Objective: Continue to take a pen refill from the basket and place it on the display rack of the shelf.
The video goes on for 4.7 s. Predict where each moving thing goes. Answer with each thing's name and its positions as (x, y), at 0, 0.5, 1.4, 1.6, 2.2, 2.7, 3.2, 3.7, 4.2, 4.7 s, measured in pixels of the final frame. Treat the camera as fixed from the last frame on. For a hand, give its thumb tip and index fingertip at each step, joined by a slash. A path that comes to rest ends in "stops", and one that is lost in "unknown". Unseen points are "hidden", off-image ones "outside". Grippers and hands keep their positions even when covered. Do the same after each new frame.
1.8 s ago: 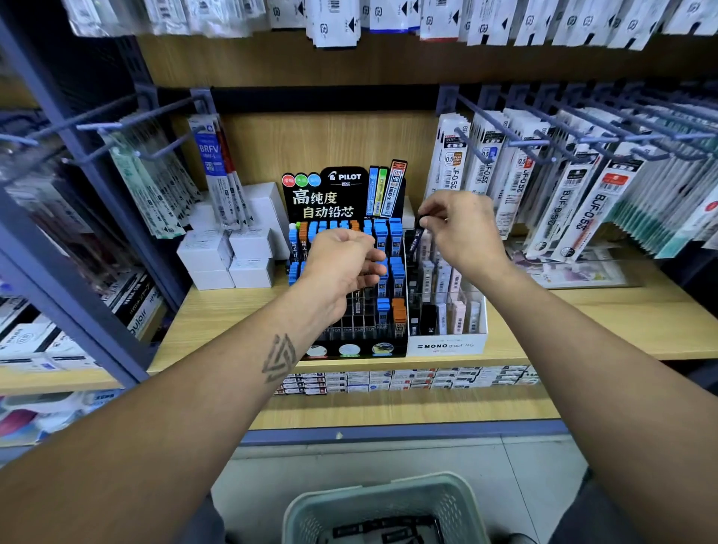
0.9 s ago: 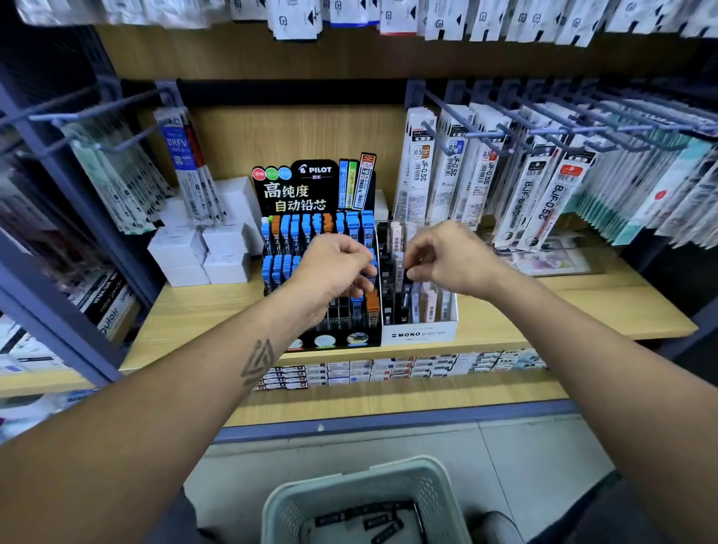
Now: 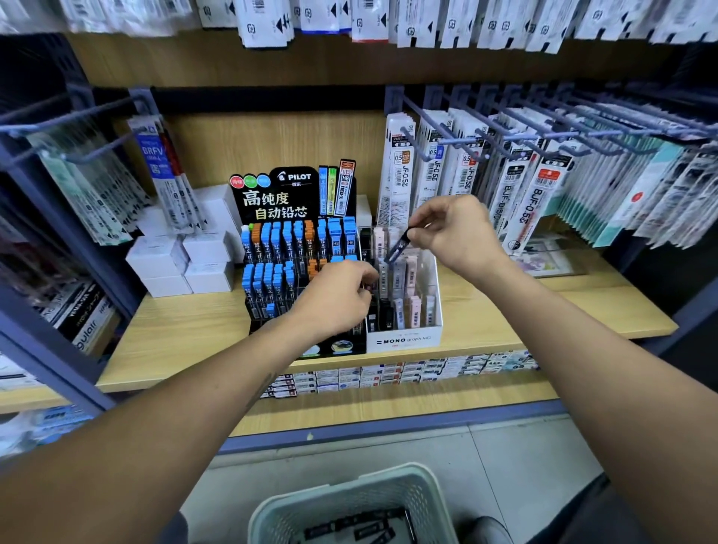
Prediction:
black lead refill case: (397, 248) (375, 243) (379, 241) (375, 241) (387, 217) (393, 224) (389, 268) (378, 283) (374, 304) (375, 305)
left hand: (360, 288)/(376, 271) (358, 315)/(372, 304) (360, 313)/(369, 313) (366, 309)/(376, 308) (376, 281)/(379, 269) (361, 273)/(372, 269) (360, 346)/(366, 350) (365, 354)/(367, 356) stops
right hand: (412, 235)/(411, 228) (383, 224)/(379, 221) (388, 223)/(381, 220) (386, 219)/(380, 217) (401, 203)/(395, 199) (410, 208)/(401, 206) (400, 250)/(392, 250) (387, 264)/(382, 264) (373, 291)/(365, 291) (378, 289)/(368, 289)

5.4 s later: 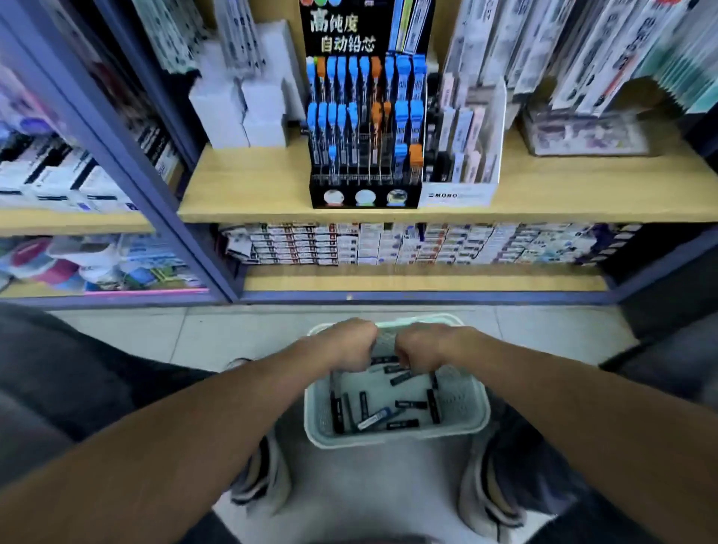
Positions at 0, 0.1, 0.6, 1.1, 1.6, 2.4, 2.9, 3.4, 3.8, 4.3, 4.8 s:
black lead refill case: hidden hidden hidden hidden hidden hidden (413, 372) (431, 223) (499, 101) (509, 107) (505, 99)
black lead refill case: hidden hidden hidden hidden hidden hidden (390, 341) (414, 190) (451, 70) (477, 58) (475, 51)
orange-capped lead refill case: hidden hidden hidden hidden hidden hidden (394, 374) (414, 297) (433, 220) (463, 99) (457, 93)
blue-capped lead refill case: (374, 419) (374, 419) (374, 419) (376, 382) (373, 375) (369, 377) (379, 343) (406, 188) (431, 60) (457, 50) (452, 42)
left hand: (359, 359)/(357, 363) (359, 387)/(356, 386) (377, 421)/(372, 395) (360, 386)/(362, 384) (370, 387)/(375, 389) (373, 380)/(375, 392) (388, 349)/(387, 354) (412, 199)/(404, 199) (451, 88)/(444, 81) (471, 74)/(461, 74) (466, 67)/(455, 68)
right hand: (419, 364)/(417, 366) (427, 374)/(424, 375) (403, 410)/(394, 390) (405, 391)/(401, 379) (396, 392)/(401, 385) (382, 393)/(384, 400) (393, 366)/(390, 369) (429, 228)/(415, 225) (517, 105)/(510, 105) (526, 102)/(518, 91) (510, 88)/(506, 80)

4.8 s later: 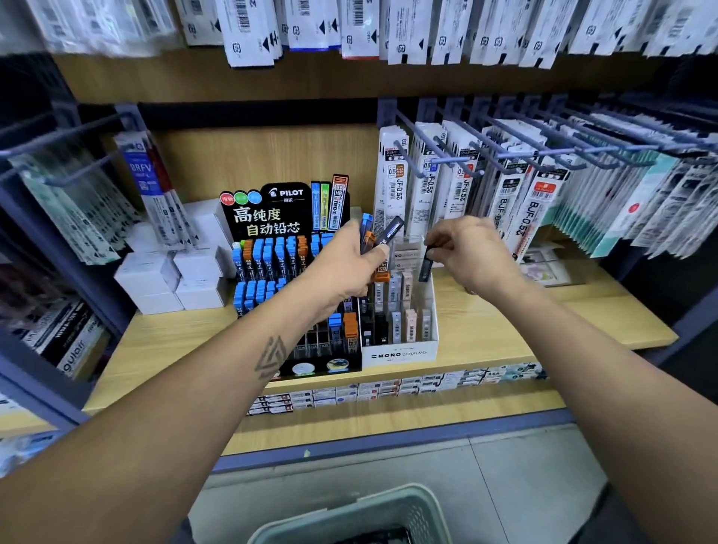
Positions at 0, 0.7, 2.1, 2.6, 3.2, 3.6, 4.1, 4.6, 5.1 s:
black lead refill case: (426, 266) (419, 288) (420, 292) (420, 292) hidden hidden hidden hidden hidden
black lead refill case: (389, 232) (383, 234) (424, 272) (425, 287) (421, 287) (418, 287) stops
blue-capped lead refill case: hidden (374, 266) (388, 268) (391, 271) (379, 256) (351, 279) (325, 328) stops
orange-capped lead refill case: (379, 267) (367, 248) (374, 275) (376, 284) (361, 254) (325, 267) (273, 287) (289, 285) (311, 288)
blue-capped lead refill case: (366, 230) (360, 230) (364, 248) (369, 253) (352, 244) (299, 258) (262, 262) (274, 276) (291, 286)
left hand: (383, 247)/(374, 245) (377, 248)/(356, 229) (379, 268)/(379, 264) (384, 274)/(384, 272) (376, 260)/(370, 258) (310, 261)/(318, 264) (276, 269)/(288, 278) (288, 293)/(299, 296) (304, 294)/(320, 296)
right hand: (430, 253)/(425, 246) (417, 274)/(415, 267) (438, 265)/(429, 258) (427, 275)/(418, 268) (384, 275)/(387, 270) (378, 272)/(373, 259) (327, 307)/(322, 300) (330, 307)/(324, 308) (324, 288)/(318, 266)

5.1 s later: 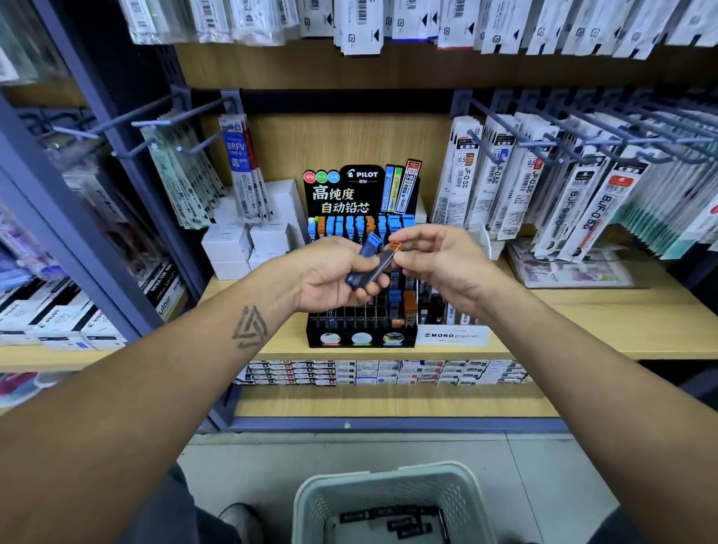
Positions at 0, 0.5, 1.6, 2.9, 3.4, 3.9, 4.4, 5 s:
orange-capped lead refill case: (383, 261) (397, 323) (395, 315) stops
blue-capped lead refill case: (365, 258) (349, 266) (392, 263) (400, 300) (396, 306) (393, 311) (394, 283) (400, 299)
left hand: (376, 266)/(390, 269) (359, 261)/(360, 273) (386, 289)/(390, 291) (387, 305)/(384, 303) (366, 316)/(378, 312) (383, 324)/(380, 320) (390, 301)/(384, 304) (374, 327)/(377, 320)
right hand: (395, 263)/(391, 242) (395, 307)/(397, 296) (391, 269)/(390, 257) (401, 286)/(397, 285) (395, 299)/(389, 292) (394, 315)/(393, 309) (392, 281)/(392, 274) (395, 289)/(399, 284)

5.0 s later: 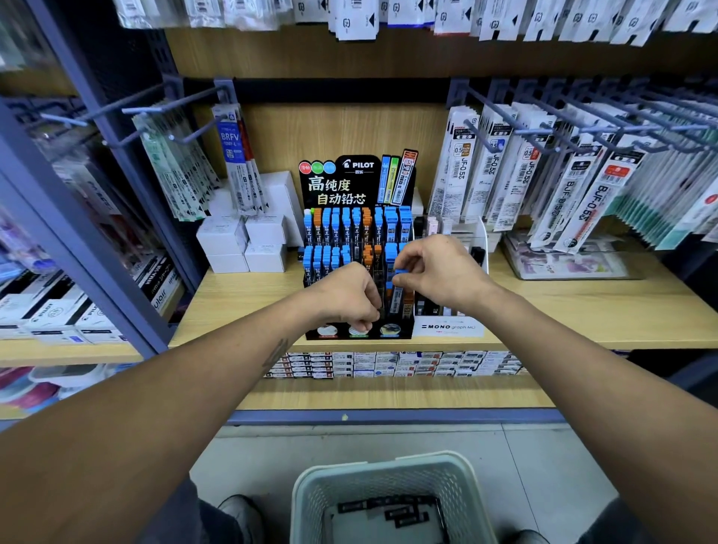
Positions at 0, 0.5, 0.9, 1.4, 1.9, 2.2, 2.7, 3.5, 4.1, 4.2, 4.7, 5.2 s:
blue-capped lead refill case: (397, 290) (394, 299) (391, 307) stops
black lead refill case: hidden hidden hidden hidden hidden hidden hidden hidden hidden hidden (387, 522) (387, 502)
gold-tipped lead refill case: hidden hidden hidden hidden hidden hidden hidden (361, 526) (366, 525) (367, 524) (370, 523) (370, 497)
left hand: (371, 318)/(374, 311) (370, 319)/(381, 317) (361, 321)/(372, 327) (353, 523)/(355, 533) outside outside outside/(331, 534) (337, 535)/(338, 508) (363, 542)/(355, 518) (370, 541)/(356, 522) (377, 531)/(386, 536) (380, 500)/(391, 502)
right hand: (392, 280)/(396, 275) (388, 297)/(389, 292) (390, 300)/(386, 303) (441, 527)/(435, 524) outside/(400, 500) (404, 540)/(396, 488) outside/(390, 500) outside/(396, 504) (399, 531)/(397, 511) (396, 526)/(395, 508) (384, 543)/(385, 543) (390, 522)/(388, 522)

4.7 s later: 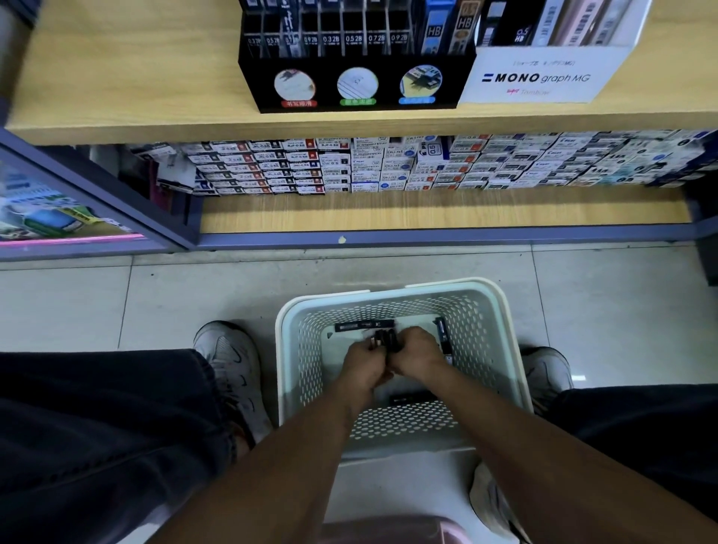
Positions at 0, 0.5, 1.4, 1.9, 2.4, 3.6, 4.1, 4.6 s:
black lead refill case: (392, 340) (394, 329) outside outside outside outside outside hidden
black lead refill case: (381, 340) (385, 338) outside outside outside outside outside hidden
gold-tipped lead refill case: (374, 342) (375, 325) outside outside outside outside outside outside
left hand: (381, 349)/(390, 352) (387, 328)/(399, 330) outside outside outside outside outside outside
right hand: (388, 358)/(390, 358) (397, 348)/(395, 347) outside outside outside outside outside outside

